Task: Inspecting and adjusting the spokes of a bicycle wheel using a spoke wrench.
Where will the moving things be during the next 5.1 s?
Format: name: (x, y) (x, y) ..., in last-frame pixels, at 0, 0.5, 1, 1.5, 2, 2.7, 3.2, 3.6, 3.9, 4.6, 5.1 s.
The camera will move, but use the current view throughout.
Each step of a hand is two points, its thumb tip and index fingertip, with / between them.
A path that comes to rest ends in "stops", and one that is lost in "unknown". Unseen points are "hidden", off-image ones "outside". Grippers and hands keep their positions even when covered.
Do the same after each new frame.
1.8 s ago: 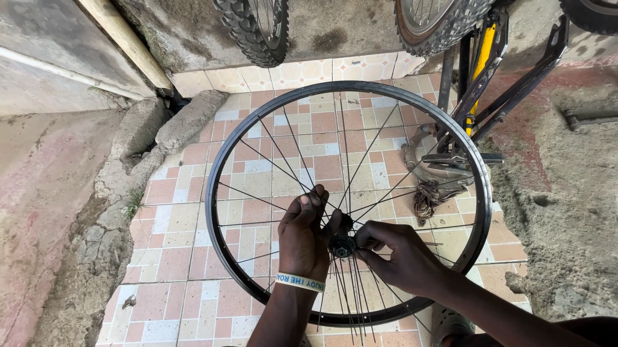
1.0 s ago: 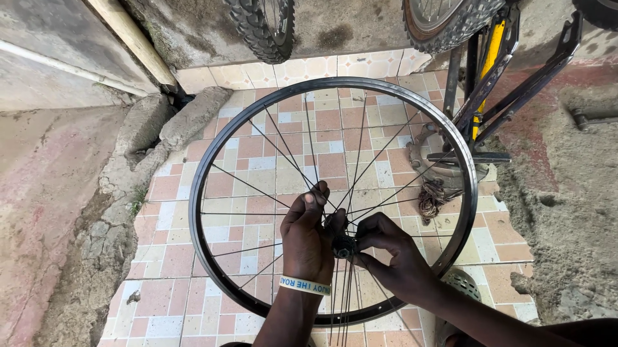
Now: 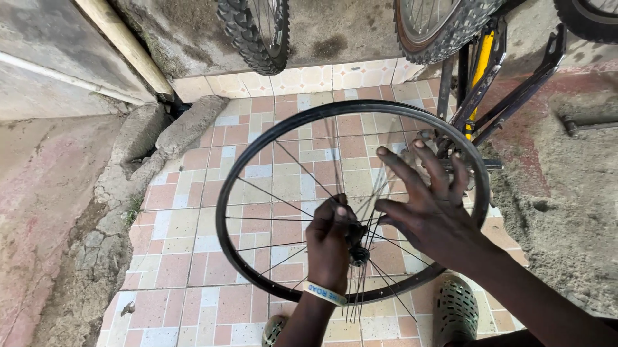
black spoked bicycle wheel without tire: (352, 214) (360, 222) (372, 233) (396, 263) (386, 255) (410, 241) (395, 242) (402, 244) (394, 245) (384, 244) (386, 255)
left hand: (344, 206)/(348, 221) (351, 215)/(357, 208) (367, 228)/(370, 218) (367, 240)/(374, 239) (369, 238)/(378, 248) (384, 241)/(386, 247) (387, 243)/(377, 253) (386, 248)/(383, 234) (381, 240)/(390, 233) (376, 229)/(388, 243) (369, 237)/(364, 238)
right hand: (388, 216)/(382, 212) (381, 236)/(366, 219) (381, 235)/(374, 236) (372, 243)/(371, 240) (389, 236)/(380, 232) (381, 231)/(376, 221) (394, 222)/(388, 215) (394, 227)/(388, 228) (408, 220)/(403, 220) (398, 228)/(392, 227) (417, 222)/(413, 223)

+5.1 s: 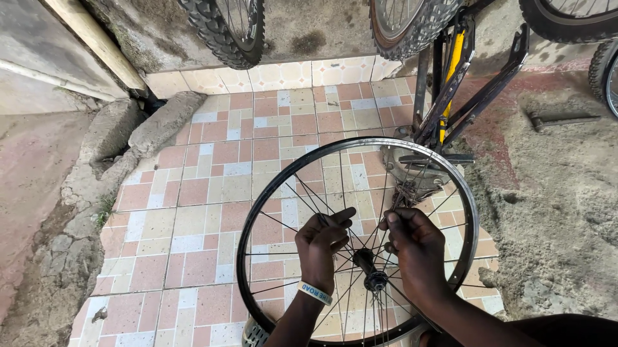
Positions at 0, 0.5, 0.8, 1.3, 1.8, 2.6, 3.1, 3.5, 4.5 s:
black spoked bicycle wheel without tire: (360, 251) (377, 250) (408, 232) (401, 235) (384, 240) (355, 248) (361, 247) (366, 251) (364, 268)
left hand: (343, 233)/(338, 235) (303, 220)/(317, 220) (293, 235)/(267, 233) (378, 234)/(386, 241) (357, 232)/(364, 239) (363, 246)/(370, 244) (351, 228)/(361, 237) (342, 225)/(343, 227) (363, 232)/(349, 234)
right hand: (390, 217)/(387, 219) (413, 205)/(412, 204) (420, 190)/(416, 191) (403, 195)/(393, 189) (384, 206)/(390, 180) (363, 231)/(351, 199) (362, 237)/(357, 233) (353, 242)/(346, 231) (365, 241)/(362, 238)

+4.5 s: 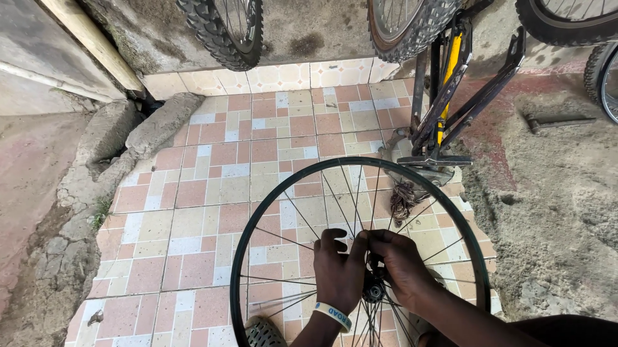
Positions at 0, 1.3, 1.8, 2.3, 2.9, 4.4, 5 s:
black spoked bicycle wheel without tire: (363, 270) (389, 241) (385, 250) (387, 239) (382, 239) (368, 219) (360, 213)
left hand: (362, 234)/(347, 236) (278, 178)/(268, 206) (282, 182)/(269, 209) (276, 179)/(265, 208) (273, 176)/(270, 203) (267, 174)/(264, 198) (258, 175)/(254, 195)
right hand: (364, 242)/(361, 240) (379, 223)/(384, 228) (371, 230)/(379, 235) (385, 213)/(393, 221) (389, 207)/(384, 216) (381, 216)/(370, 211) (376, 216)/(364, 206)

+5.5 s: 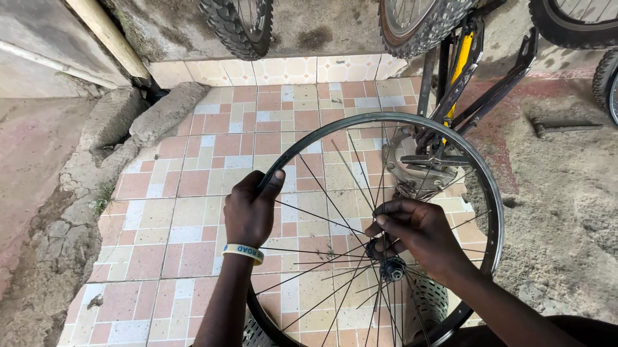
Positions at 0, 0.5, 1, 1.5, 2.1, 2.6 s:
black spoked bicycle wheel without tire: (377, 241) (378, 246) (376, 247) (379, 246) (367, 238) (324, 214)
left hand: (279, 171)/(273, 198) (288, 174)/(283, 199) (288, 176)/(282, 202) (287, 175)/(282, 201) (289, 177)/(283, 198) (297, 186)/(271, 208)
right hand: (379, 220)/(373, 216) (381, 225)/(376, 221) (381, 224)/(375, 221) (382, 226)/(377, 221) (381, 224)/(379, 215) (397, 218)/(397, 213)

